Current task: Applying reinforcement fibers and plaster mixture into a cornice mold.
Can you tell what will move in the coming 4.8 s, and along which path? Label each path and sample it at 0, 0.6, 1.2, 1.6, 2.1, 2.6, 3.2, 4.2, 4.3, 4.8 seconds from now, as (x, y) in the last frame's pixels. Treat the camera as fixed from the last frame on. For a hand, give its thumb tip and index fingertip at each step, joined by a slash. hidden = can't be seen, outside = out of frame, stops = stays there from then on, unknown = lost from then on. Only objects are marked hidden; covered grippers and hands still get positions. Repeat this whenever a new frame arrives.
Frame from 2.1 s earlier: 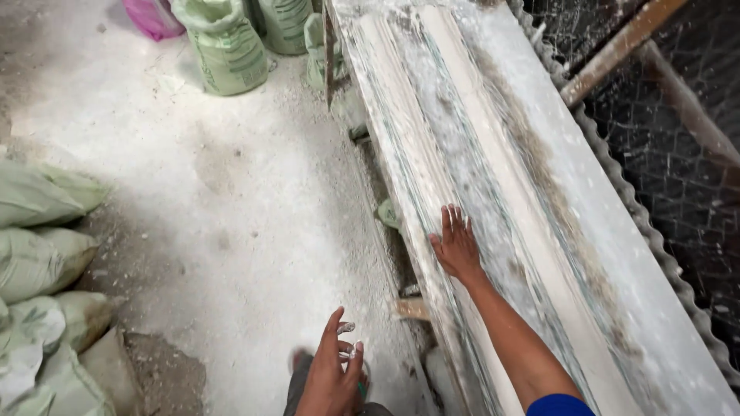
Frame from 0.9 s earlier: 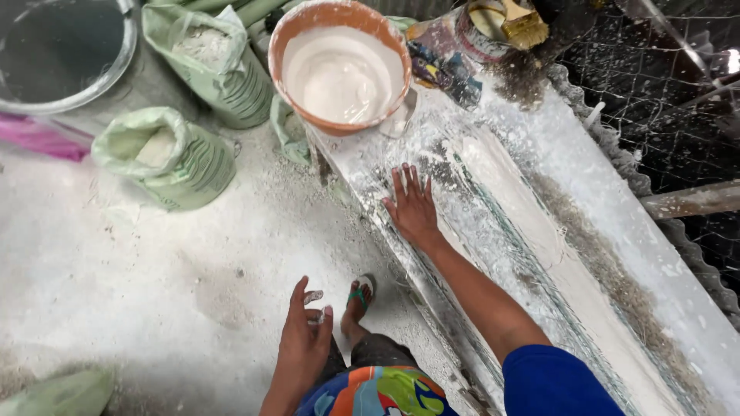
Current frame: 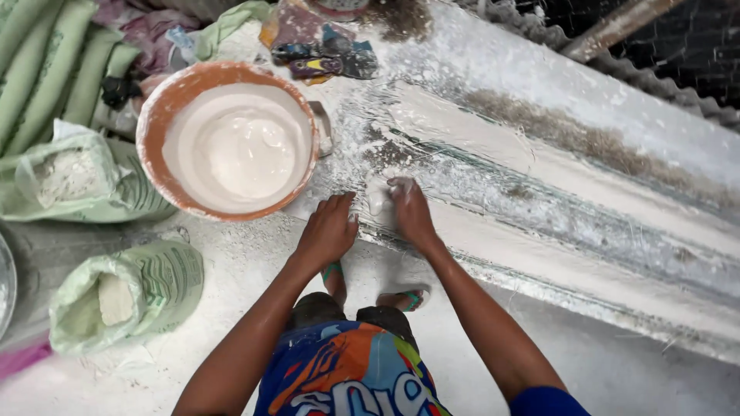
left hand: (352, 217)/(352, 193) (361, 189)/(362, 180) (361, 190)/(367, 183) (368, 188)/(388, 187) (454, 212)/(460, 210) (399, 205)/(418, 202) (528, 252)/(542, 247) (691, 305)/(697, 301) (701, 310)/(706, 305) outside
right hand: (393, 188)/(387, 190) (370, 226)/(392, 202) (396, 225)/(415, 207) (465, 245)/(489, 236) (466, 247)/(484, 231) (468, 255)/(480, 236) (547, 296)/(563, 280) (688, 341)/(702, 328) (703, 346)/(717, 335) outside

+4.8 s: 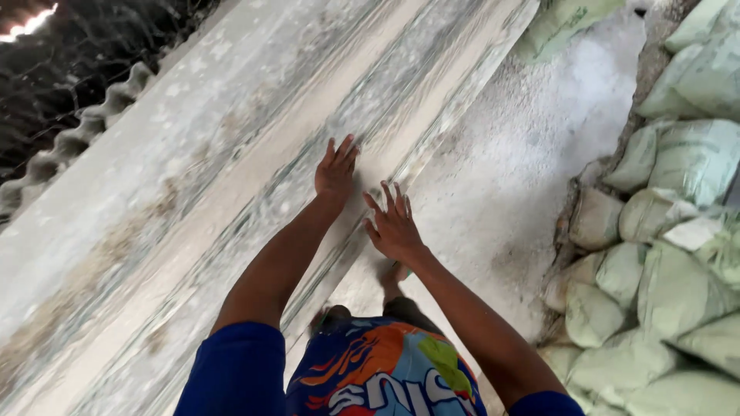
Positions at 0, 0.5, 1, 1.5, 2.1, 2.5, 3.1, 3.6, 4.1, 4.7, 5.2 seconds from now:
left hand: (347, 173)/(356, 158) (402, 96)/(407, 85) (468, 29)/(467, 20) outside outside (534, 18)/(524, 23) (513, 6)/(493, 15) outside outside (530, 3)/(527, 3) (517, 22)/(510, 31)
right hand: (365, 221)/(364, 194) (445, 132)/(442, 109) (497, 49)/(493, 26) outside outside outside outside outside outside outside outside

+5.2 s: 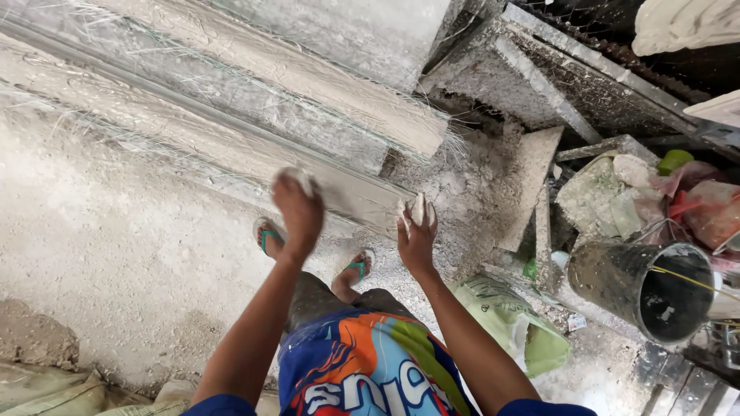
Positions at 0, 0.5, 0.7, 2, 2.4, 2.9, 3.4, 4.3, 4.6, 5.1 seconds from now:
left hand: (320, 187)/(310, 184) (396, 232)/(394, 212) (397, 245)/(399, 229) (310, 209)/(306, 199) (250, 188)/(246, 173) (126, 128)/(125, 121) (29, 64)/(38, 65) outside outside outside
right hand: (398, 219)/(404, 209) (405, 217)/(415, 215) (407, 219)/(418, 216) (308, 190)/(298, 161) (256, 171)/(243, 139) (140, 120)/(118, 82) (37, 53)/(3, 13) outside outside outside

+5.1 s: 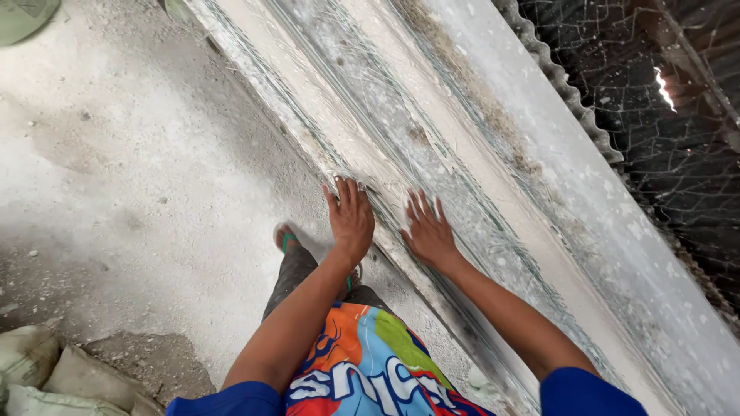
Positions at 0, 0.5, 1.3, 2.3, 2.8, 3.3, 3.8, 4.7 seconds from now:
left hand: (361, 205)/(357, 199) (291, 107)/(288, 106) outside outside outside (181, 65)/(168, 29) (279, 236)/(268, 210) outside
right hand: (400, 231)/(407, 201) (298, 97)/(302, 60) outside outside outside (294, 115)/(329, 109) (413, 248)/(440, 236) outside

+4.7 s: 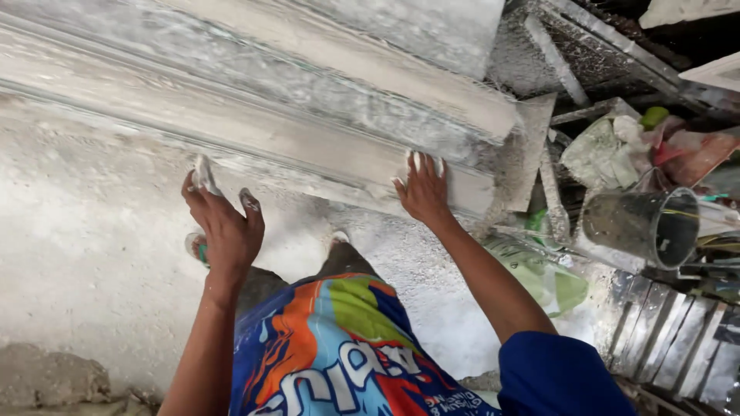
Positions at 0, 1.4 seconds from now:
left hand: (242, 190)/(197, 177) (343, 213)/(325, 197)
right hand: (396, 182)/(412, 157) (506, 183)/(515, 167)

